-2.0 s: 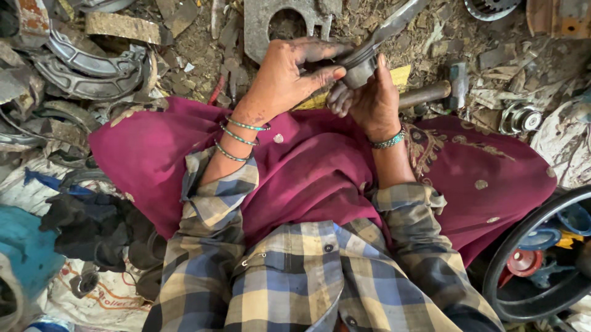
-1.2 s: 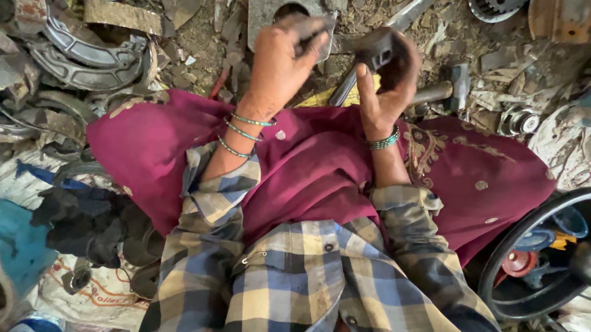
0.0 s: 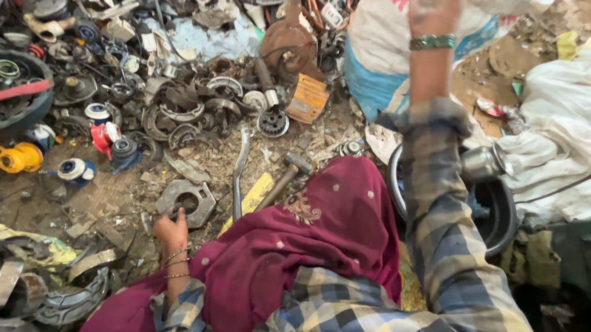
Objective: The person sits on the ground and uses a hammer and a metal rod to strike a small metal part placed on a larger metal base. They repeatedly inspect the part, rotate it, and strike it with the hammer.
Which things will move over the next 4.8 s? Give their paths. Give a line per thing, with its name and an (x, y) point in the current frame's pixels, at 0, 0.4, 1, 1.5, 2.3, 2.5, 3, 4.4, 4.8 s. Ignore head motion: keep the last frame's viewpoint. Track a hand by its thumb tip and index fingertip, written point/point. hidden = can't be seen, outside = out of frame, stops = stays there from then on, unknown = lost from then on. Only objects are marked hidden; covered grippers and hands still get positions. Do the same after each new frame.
round flanged metal housing: hidden hidden hidden hidden (195, 123) (192, 122) (192, 165) (196, 199) (196, 198)
left hand: (185, 198)/(174, 197) (185, 200)/(176, 197) (172, 185)/(158, 180) (150, 182)/(134, 182) (184, 181)/(168, 176) (188, 181)/(172, 176) (197, 184)/(164, 168) (210, 200)/(201, 190) (209, 202)/(202, 193)
right hand: outside (288, 125)/(285, 124) (260, 157)/(259, 155) (191, 122)/(194, 118) (181, 126)/(184, 115) (174, 125)/(184, 112) (196, 162)/(196, 153) (244, 193)/(244, 190) (247, 200)/(251, 188)

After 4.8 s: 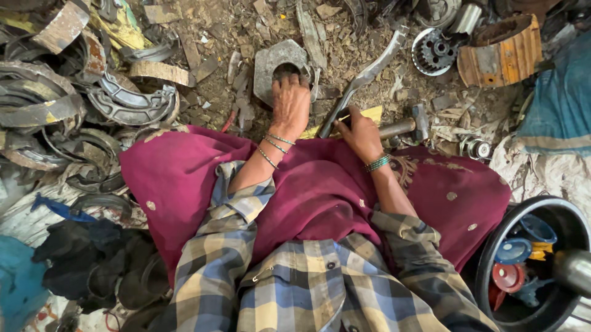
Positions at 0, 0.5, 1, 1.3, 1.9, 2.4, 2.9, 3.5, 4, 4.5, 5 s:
hammer with wooden handle: (400, 127) (400, 127) (400, 127) (400, 127) (400, 127) (400, 127) (400, 127) (388, 130) (398, 123) (403, 127) (413, 89)
long bent metal rod: (358, 80) (358, 80) (363, 78) (364, 82) (381, 81) (392, 77) (413, 37) stops
left hand: (301, 92)/(300, 76) (302, 94)/(297, 68) (346, 156)/(345, 118) (469, 331)/(530, 309) outside (495, 282)/(521, 265) (313, 220)/(321, 192) (337, 188)/(325, 178) (333, 181)/(325, 172) (299, 103)/(292, 81) (300, 104)/(296, 92)
right hand: (337, 121)/(348, 110) (327, 119)/(349, 114) (322, 114)/(344, 109) (328, 111)/(337, 112) (355, 99)/(350, 105) (361, 101)/(359, 106) (428, 70)/(430, 67) (387, 121)/(382, 122) (414, 108)/(404, 110) (413, 104)/(412, 109) (377, 116)/(404, 96)

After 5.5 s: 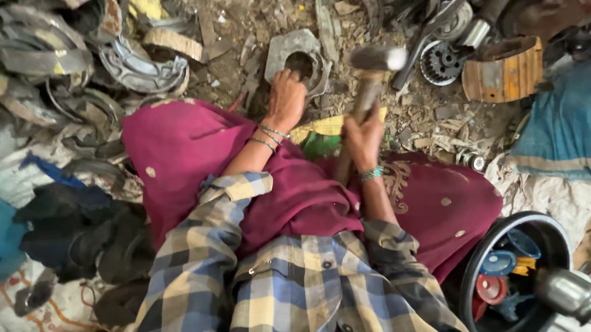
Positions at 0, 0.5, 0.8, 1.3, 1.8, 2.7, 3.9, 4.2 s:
hammer with wooden handle: (368, 92) (342, 90) (415, 76) (361, 80) (341, 86) (488, 67) (465, 66) (414, 78)
left hand: (306, 92)/(304, 89) (308, 89)/(307, 87) (312, 98)/(308, 90) (312, 92)/(309, 89) (312, 95)/(309, 90) (316, 97)/(309, 91) (315, 88)/(310, 81) (318, 85)/(313, 78)
right hand: (347, 117)/(368, 96) (334, 111)/(352, 92) (378, 101)/(411, 83) (347, 110)/(363, 95) (344, 104)/(367, 88) (422, 88)/(454, 74) (412, 82)/(456, 70) (370, 86)/(396, 65)

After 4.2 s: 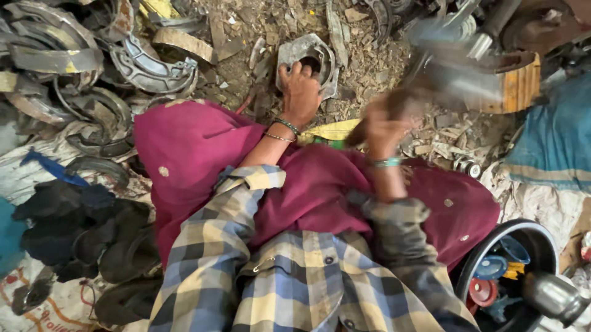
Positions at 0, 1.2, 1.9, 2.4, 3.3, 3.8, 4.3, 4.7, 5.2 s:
hammer with wooden handle: (420, 92) (549, 112) (533, 104) (545, 104) (491, 104) (566, 103) (509, 91) (358, 85) (432, 100)
round flanged metal housing: (313, 66) (314, 66) (315, 67) (315, 62) (317, 58) (317, 57) (315, 57) (317, 53) (318, 52)
left hand: (321, 90)/(316, 84) (324, 93)/(316, 83) (323, 94)/(316, 83) (318, 88)/(317, 77) (326, 82)/(321, 72) (325, 86)/(320, 72) (323, 85)/(315, 73) (320, 82)/(316, 69) (318, 72)/(323, 61)
right hand: (374, 95)/(401, 76) (500, 97)/(549, 86) (452, 86)/(511, 73) (525, 85)/(581, 101) (404, 94)/(444, 78) (511, 96)/(570, 83) (450, 94)/(491, 88) (348, 107)/(367, 92) (391, 116)/(417, 104)

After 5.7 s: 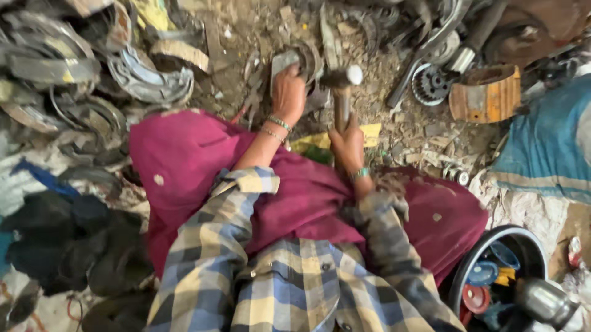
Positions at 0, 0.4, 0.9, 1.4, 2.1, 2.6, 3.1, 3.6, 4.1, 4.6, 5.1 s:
hammer with wooden handle: (343, 104) (515, 127) (354, 100) (357, 108) stops
left hand: (307, 70)/(305, 71) (315, 77)/(312, 71) (310, 77)/(314, 65) (324, 90)/(316, 57) (311, 107)/(311, 79) (313, 114)/(311, 94) (317, 111)/(311, 76) (303, 63)/(301, 29) (304, 73)/(300, 46) (316, 84)/(315, 64) (316, 83)/(315, 61)
right hand: (336, 123)/(348, 112) (444, 112)/(478, 105) (339, 122)/(348, 113) (338, 110)/(347, 104) (344, 108)/(357, 119) (344, 115)/(359, 130) (353, 112)/(360, 113) (330, 111)/(339, 89) (337, 117)/(344, 98) (334, 122)/(345, 100) (349, 115)/(361, 104)

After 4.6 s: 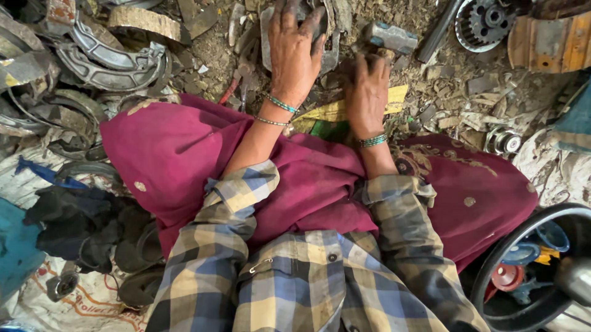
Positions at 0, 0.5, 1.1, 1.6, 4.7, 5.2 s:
right hand: (349, 80)/(362, 51) (367, 72)/(383, 57) (359, 79)/(375, 66) (358, 77)/(373, 68) (287, 100)/(290, 80) (287, 100)/(290, 91)

